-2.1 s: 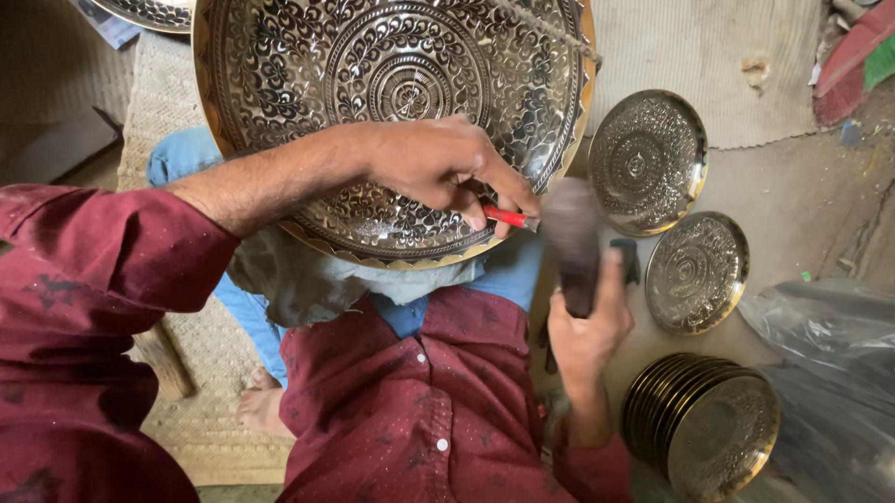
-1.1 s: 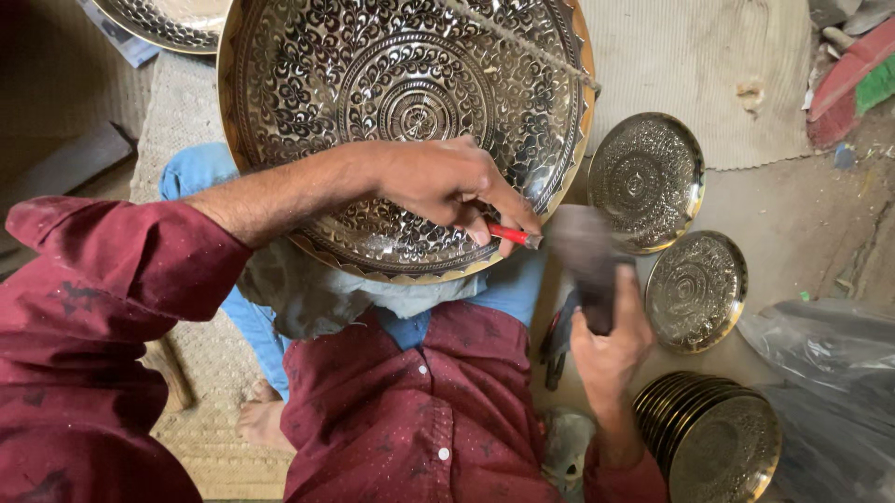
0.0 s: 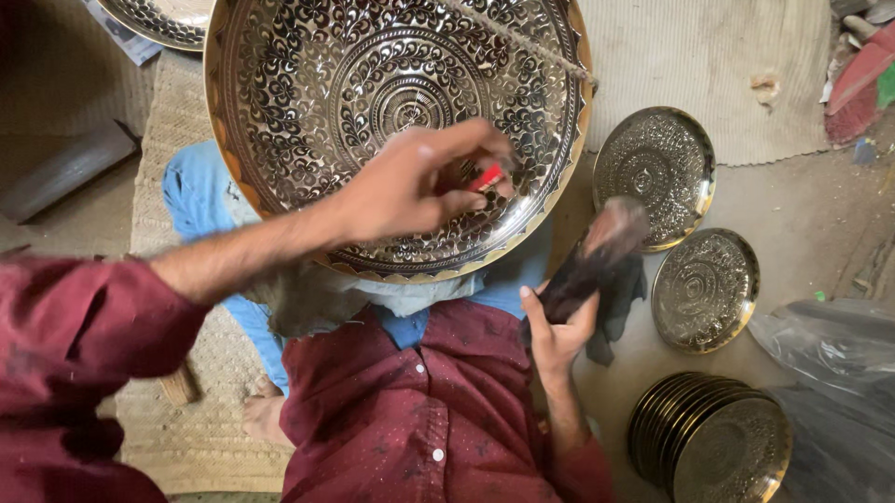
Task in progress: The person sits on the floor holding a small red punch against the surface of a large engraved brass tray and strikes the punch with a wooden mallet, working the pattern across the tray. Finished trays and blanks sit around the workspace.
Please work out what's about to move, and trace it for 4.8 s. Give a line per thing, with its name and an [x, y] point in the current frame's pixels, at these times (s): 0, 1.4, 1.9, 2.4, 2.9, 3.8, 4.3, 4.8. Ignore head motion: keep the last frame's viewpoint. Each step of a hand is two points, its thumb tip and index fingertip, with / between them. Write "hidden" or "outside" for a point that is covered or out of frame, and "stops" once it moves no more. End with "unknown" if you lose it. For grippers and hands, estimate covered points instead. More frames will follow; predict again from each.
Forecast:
small red punch: [487, 177] [484, 168] [490, 167] [489, 168] [486, 165] [472, 160] [493, 158] [492, 157]
dark wooden mallet: [587, 265] [585, 108] [567, 125] [572, 116] [569, 123] [594, 124] [794, 54] [575, 117]
left hand: [481, 200]/[510, 158] [487, 189]/[489, 147] [490, 190]/[497, 149] [483, 188]/[494, 145] [481, 186]/[492, 147] [482, 176]/[474, 141] [492, 177]/[496, 140] [497, 173]/[501, 135]
right hand: [527, 288]/[564, 276] [637, 159]/[641, 85] [632, 161]/[618, 95] [629, 157]/[622, 80] [639, 153]/[606, 94] [664, 134]/[633, 88] [683, 144]/[758, 42] [637, 158]/[641, 84]

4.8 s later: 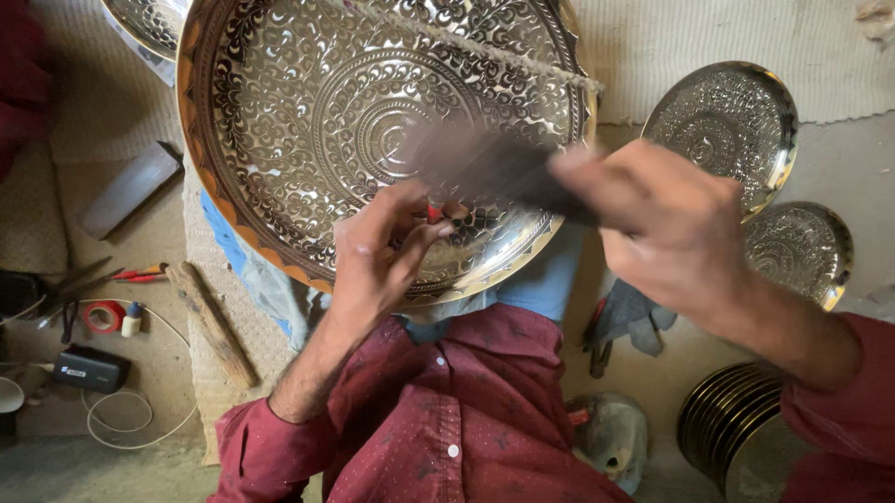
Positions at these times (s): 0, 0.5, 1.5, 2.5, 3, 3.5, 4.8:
small red punch: [434, 211] [434, 203] [423, 204] [508, 234] [492, 279] [489, 277] [495, 264]
dark wooden mallet: [510, 170] [535, 146] [537, 165] [639, 322] [659, 393] [575, 308] [649, 319]
left hand: [443, 223]/[438, 189] [437, 221]/[435, 183] [419, 216]/[419, 175] [491, 261]/[539, 220] [469, 276]/[530, 285] [460, 287]/[524, 287] [470, 253]/[532, 276]
right hand: [593, 202]/[568, 143] [604, 200]/[569, 140] [602, 209]/[561, 127] [556, 340]/[619, 317] [571, 364]/[672, 386] [563, 341]/[586, 343] [574, 323]/[634, 307]

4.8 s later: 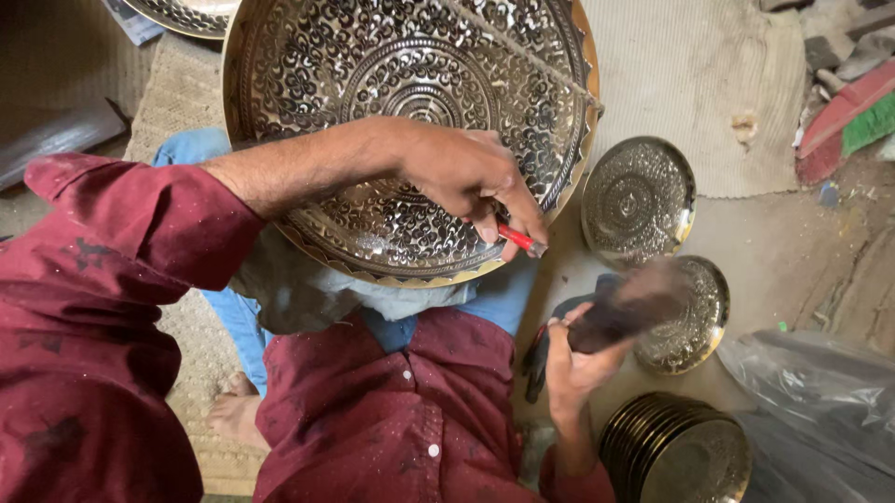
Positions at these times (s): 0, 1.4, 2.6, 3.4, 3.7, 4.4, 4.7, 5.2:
small red punch: [517, 239] [531, 177] [528, 172] [529, 161] [525, 143] [494, 99] [499, 90] [514, 82]
dark wooden mallet: [626, 307] [750, 256] [649, 159] [647, 157] [596, 158] [699, 134] [692, 47] outside
left hand: [494, 229]/[552, 250] [521, 204]/[554, 155] [517, 201]/[554, 151] [527, 182]/[556, 140] [519, 168]/[540, 119] [503, 124]/[499, 80] [508, 113]/[504, 68] [517, 105]/[517, 64]
right hand: [560, 312]/[613, 298] [613, 262]/[680, 258] [599, 231]/[685, 152] [614, 227]/[699, 154] [585, 238]/[647, 164] [610, 209]/[661, 177] [651, 149]/[750, 49] [728, 81]/outside

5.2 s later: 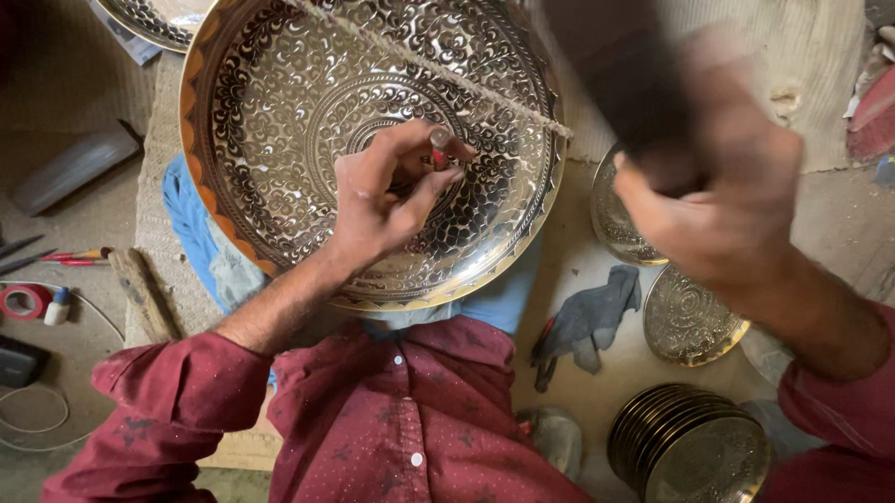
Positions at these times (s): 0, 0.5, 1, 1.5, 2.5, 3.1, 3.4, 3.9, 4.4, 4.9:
small red punch: [439, 151] [436, 159] [439, 147] [435, 154] [436, 159] [436, 165] [439, 164] [441, 163] [439, 160] [427, 167]
dark wooden mallet: [629, 84] [531, 140] [558, 91] [494, 121] [706, 118] [525, 132] [600, 121] [511, 129] [609, 100] [555, 113]
left hand: [447, 170]/[437, 137] [449, 165]/[436, 142] [443, 170]/[435, 131] [441, 167]/[435, 127] [445, 183]/[437, 135] [446, 183]/[440, 134] [440, 187]/[440, 138] [442, 177]/[443, 142] [424, 180]/[434, 131] [434, 188]/[432, 139]
right hand: [645, 161]/[597, 100] [620, 170]/[566, 79] [607, 164]/[582, 76] [595, 158]/[572, 61] [599, 172]/[629, 123] [600, 186]/[567, 115] [573, 196]/[557, 129] [598, 186]/[559, 112] [586, 187]/[581, 100] [617, 173]/[620, 105]

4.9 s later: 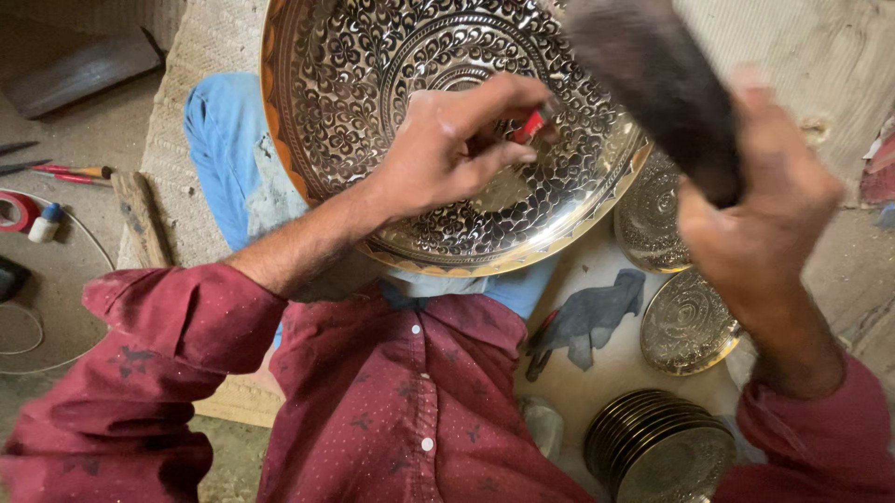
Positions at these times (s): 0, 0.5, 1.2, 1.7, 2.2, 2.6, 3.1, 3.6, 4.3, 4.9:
small red punch: [531, 124] [530, 134] [528, 134] [530, 130] [529, 129] [520, 132] [517, 143] [519, 144] [524, 142] [514, 134]
dark wooden mallet: [664, 91] [678, 113] [617, 120] [723, 107] [615, 121] [657, 105] [635, 130] [628, 129] [676, 140] [646, 123]
left hand: [532, 148]/[546, 95] [528, 157]/[545, 105] [521, 154]/[541, 102] [523, 156]/[536, 105] [521, 153]/[541, 104] [519, 157]/[535, 100] [510, 167]/[533, 112] [507, 169]/[536, 117] [507, 166]/[543, 113] [509, 161]/[530, 108]
right hand: [707, 164]/[755, 87] [653, 186]/[724, 112] [661, 183]/[683, 111] [656, 188]/[716, 107] [669, 184]/[695, 121] [668, 169]/[733, 116] [616, 197]/[709, 121] [636, 200]/[679, 131] [642, 208]/[725, 126] [646, 199]/[706, 139]

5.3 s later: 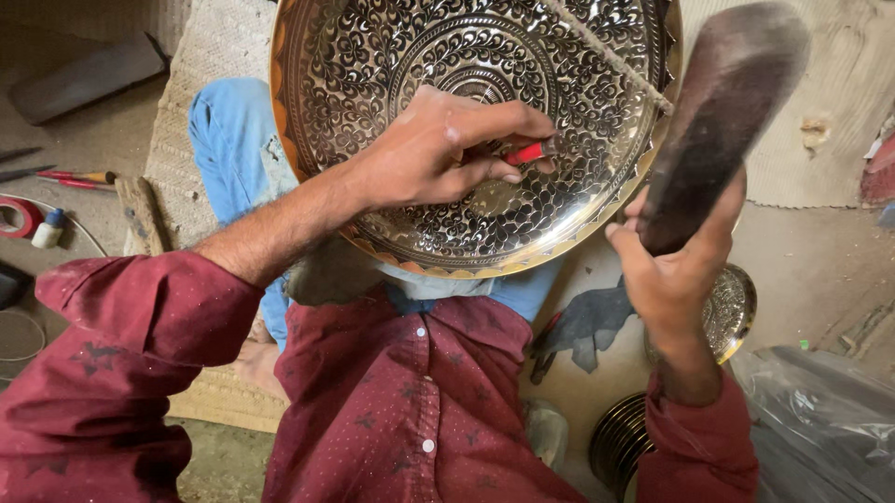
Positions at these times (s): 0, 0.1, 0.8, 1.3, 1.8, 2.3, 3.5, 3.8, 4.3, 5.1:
small red punch: [529, 152] [527, 153] [526, 157] [529, 157] [529, 138] [521, 162] [517, 161] [516, 159] [518, 142] [463, 171]
dark wooden mallet: [717, 129] [612, 157] [656, 146] [639, 164] [673, 148] [748, 221] [637, 174] [603, 175] [649, 167] [635, 248]
left hand: [512, 176]/[547, 127] [511, 175]/[547, 127] [517, 181]/[546, 135] [513, 176]/[546, 134] [523, 164]/[546, 115] [512, 185]/[546, 141] [505, 186]/[543, 144] [506, 182]/[544, 138] [509, 168]/[536, 122] [486, 194]/[469, 152]
right hand: [629, 218]/[698, 163] [629, 219]/[702, 155] [634, 221]/[706, 148] [632, 219]/[717, 150] [637, 219]/[719, 156] [637, 226]/[767, 202] [624, 234]/[675, 175] [623, 229]/[696, 165] [623, 228]/[685, 180] [561, 254]/[613, 235]

